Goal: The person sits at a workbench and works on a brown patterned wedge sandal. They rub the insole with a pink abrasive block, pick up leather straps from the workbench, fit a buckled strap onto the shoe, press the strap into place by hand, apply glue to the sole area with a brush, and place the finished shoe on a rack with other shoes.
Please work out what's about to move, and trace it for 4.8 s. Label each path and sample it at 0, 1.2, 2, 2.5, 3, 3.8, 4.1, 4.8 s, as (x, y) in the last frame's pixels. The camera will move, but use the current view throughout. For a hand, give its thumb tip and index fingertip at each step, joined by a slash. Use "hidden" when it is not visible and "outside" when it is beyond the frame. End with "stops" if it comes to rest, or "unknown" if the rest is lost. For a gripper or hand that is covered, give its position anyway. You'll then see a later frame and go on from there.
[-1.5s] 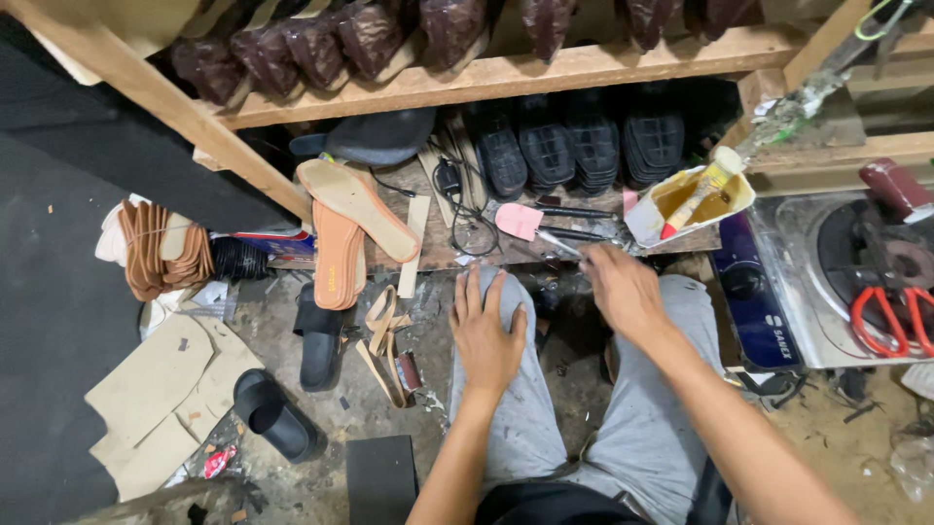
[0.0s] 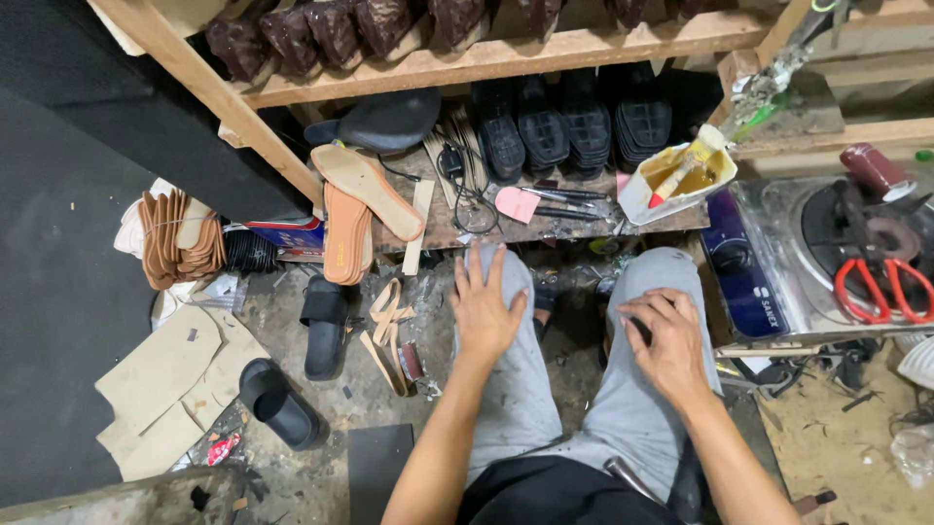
left hand: (525, 294)/(499, 246) (550, 361)/(536, 312) (544, 358)/(531, 312) (543, 357)/(529, 310) (536, 348)/(520, 308) (558, 329)/(544, 307) (553, 350)/(541, 307) (608, 397)/(557, 319)
right hand: (628, 328)/(621, 311) (676, 411)/(669, 387) (674, 412)/(677, 379) (689, 355)/(697, 318) outside unknown

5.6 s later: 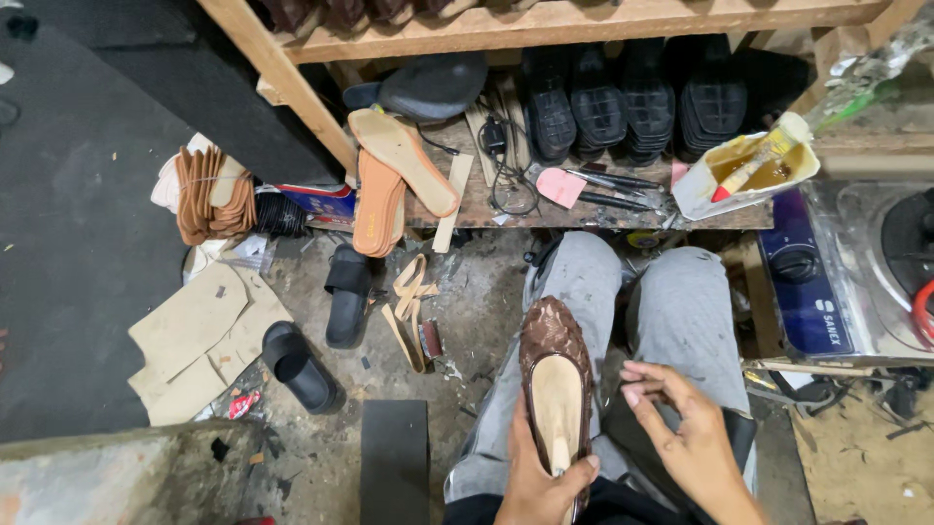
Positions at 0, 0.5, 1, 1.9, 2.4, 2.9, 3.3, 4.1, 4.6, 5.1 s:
brown patterned shoe on a last: (556, 391) (542, 400) (703, 331) (866, 245) (860, 250) (858, 259) stops
left hand: (590, 462)/(521, 391) (548, 444)/(504, 373) (667, 430)/(639, 321) (524, 356)/(524, 322) (580, 386)/(585, 354) (669, 437)/(689, 393) (718, 489)/(745, 441) (654, 467)/(662, 428) (668, 468)/(675, 429) (707, 483)/(725, 450)
right hand: (633, 396)/(632, 366) (794, 398)/(792, 383) (689, 426)/(743, 370) (841, 291)/(904, 255) (826, 299)/(903, 269) (874, 359)/outside (812, 511)/(840, 513) outside outside outside

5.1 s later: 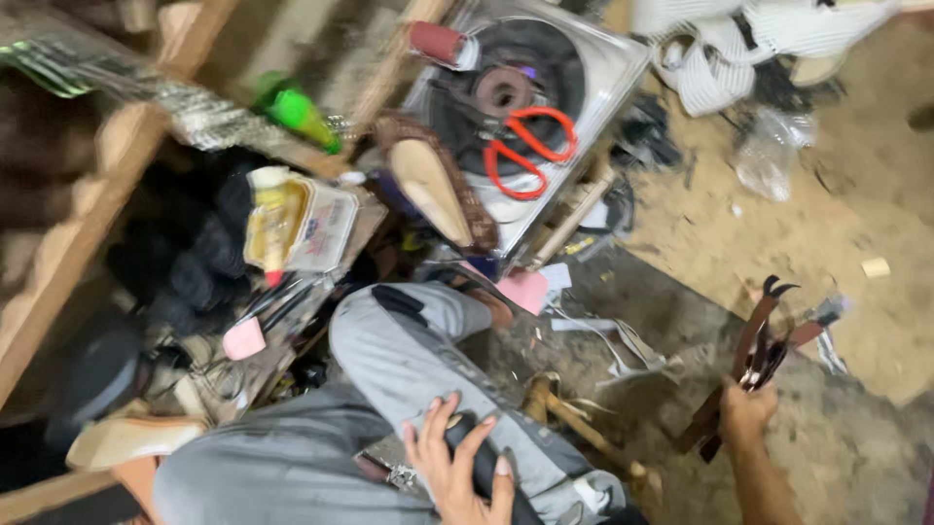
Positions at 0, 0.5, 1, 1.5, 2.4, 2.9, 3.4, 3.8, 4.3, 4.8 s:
bundle of brown leather straps: (747, 372) outside outside outside outside outside outside outside outside outside
dark brown strap with gold ring buckle: hidden hidden hidden hidden hidden hidden hidden hidden (285, 418) (268, 429)
left hand: (504, 460)/(489, 423) (430, 465)/(400, 425) (348, 465)/(367, 417) (352, 479)/(346, 445) (294, 466)/(283, 456) (289, 467)/(287, 446) (300, 492)/(296, 480) (289, 476)/(283, 458) (291, 467)/(279, 455) (282, 476)/(270, 466)
right hand: (723, 349)/(746, 343) (554, 361)/(572, 294) (376, 485)/(376, 439) (359, 423)/(346, 408) (307, 404)/(285, 376) (323, 449)/(297, 401) (288, 444)/(267, 408) (282, 448)/(264, 411) (283, 430)/(262, 390) (271, 440)/(250, 399)

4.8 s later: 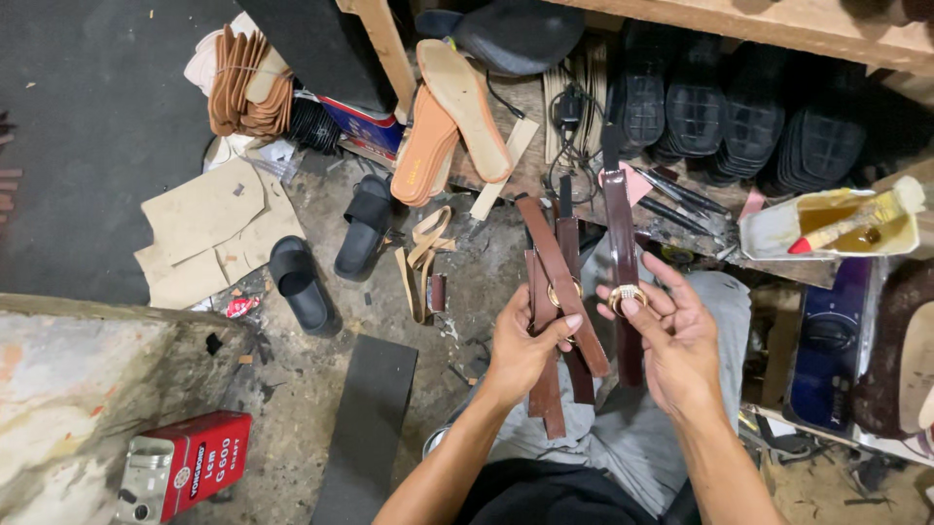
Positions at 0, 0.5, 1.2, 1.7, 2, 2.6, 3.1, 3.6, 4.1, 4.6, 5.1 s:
dark brown strap with gold ring buckle: (626, 292) (622, 298) (648, 311) (646, 305) (637, 303) (664, 315) (668, 315) (696, 313) (669, 307) (666, 308) (690, 312)
left hand: (575, 317)/(564, 291) (587, 316)/(580, 296) (583, 316)/(579, 292) (585, 320)/(580, 293) (586, 320)/(580, 296) (586, 320)/(583, 296) (587, 320)/(583, 296) (589, 321)/(584, 300) (589, 322)/(585, 298) (584, 320)/(581, 299) (575, 300)/(572, 274)
right hand: (626, 304)/(641, 258) (645, 313)/(647, 272) (676, 307)/(629, 294) (652, 323)/(663, 269) (650, 321)/(664, 265) (680, 330)/(643, 294) (685, 333)/(653, 294) (715, 318)/(684, 300) (688, 321)/(663, 270) (675, 338)/(659, 271) (712, 314)/(686, 293)

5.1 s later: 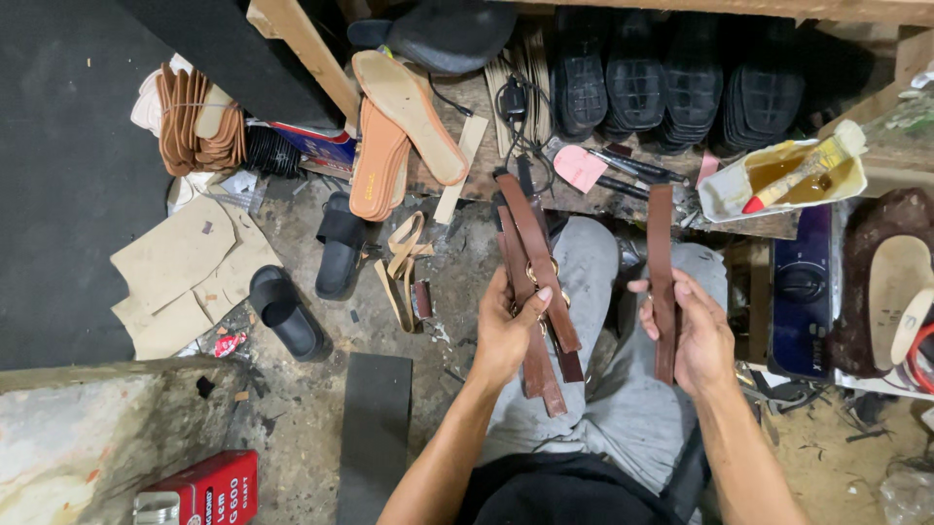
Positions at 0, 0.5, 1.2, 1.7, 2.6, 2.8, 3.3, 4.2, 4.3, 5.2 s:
bundle of brown leather straps: (536, 292) (564, 297) (502, 140) (501, 122) stops
dark brown strap with gold ring buckle: (661, 284) (674, 282) (686, 284) (677, 281) (600, 268) (603, 272) (620, 316) (645, 282) (653, 278) (670, 242)
red-handled scissors: (922, 350) (922, 350) (922, 350) (922, 350) (922, 350) (922, 350) (922, 350) outside outside (932, 426)
left hand: (546, 292)/(540, 266) (573, 293)/(568, 267) (491, 122)/(469, 83) (492, 108)/(474, 64) (601, 268)/(609, 264) (616, 286)/(621, 279) (611, 318)/(624, 320) (658, 300)/(649, 286) (670, 297)/(656, 278) (706, 271)/(681, 226)
right hand: (681, 284)/(654, 266) (675, 291)/(671, 261) (691, 296)/(683, 268) (676, 302)/(680, 266) (649, 318)/(639, 302) (674, 331)/(666, 312) (824, 357)/(844, 341) outside outside outside/(885, 409)

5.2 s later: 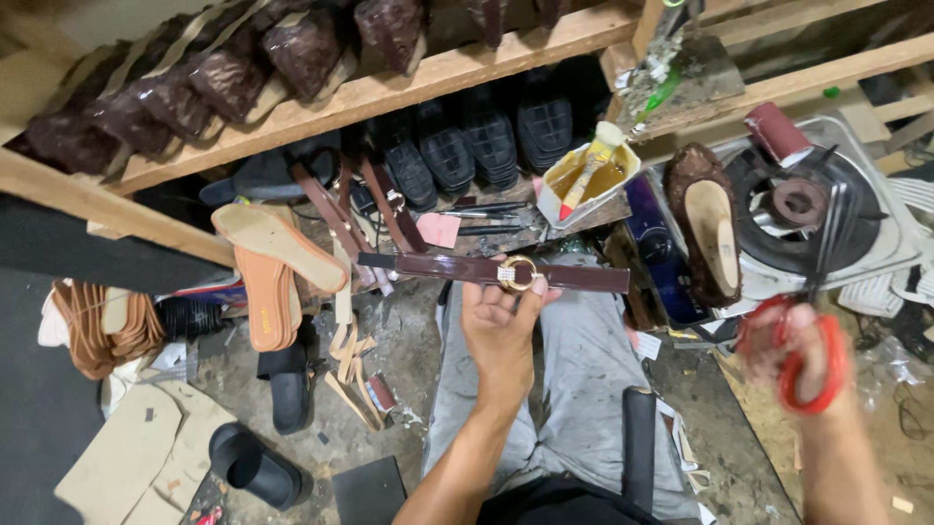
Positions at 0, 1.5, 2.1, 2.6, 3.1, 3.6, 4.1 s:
brown patterned shoe on a last: (705, 225) (705, 225) (704, 218) (704, 220) (682, 267) (477, 448) (474, 439)
dark brown strap with gold ring buckle: (504, 273) (521, 269) (510, 287) (517, 329) (452, 354) (450, 421) (474, 456)
red-handled scissors: (804, 321) (799, 241) (791, 242) (791, 242) (791, 242) (791, 242) hidden
left hand: (540, 284)/(506, 256) (536, 280)/(531, 258) (515, 296)/(519, 278) (512, 327)/(514, 312) (420, 360)/(421, 353) (430, 429)/(432, 429) (397, 476)/(406, 484)
right hand: (787, 315)/(757, 325) (776, 258)/(814, 250) (693, 246)/(738, 203) (689, 243)/(740, 205) (707, 320)/(694, 283) (528, 501)/(535, 405) (562, 432)/(557, 432)

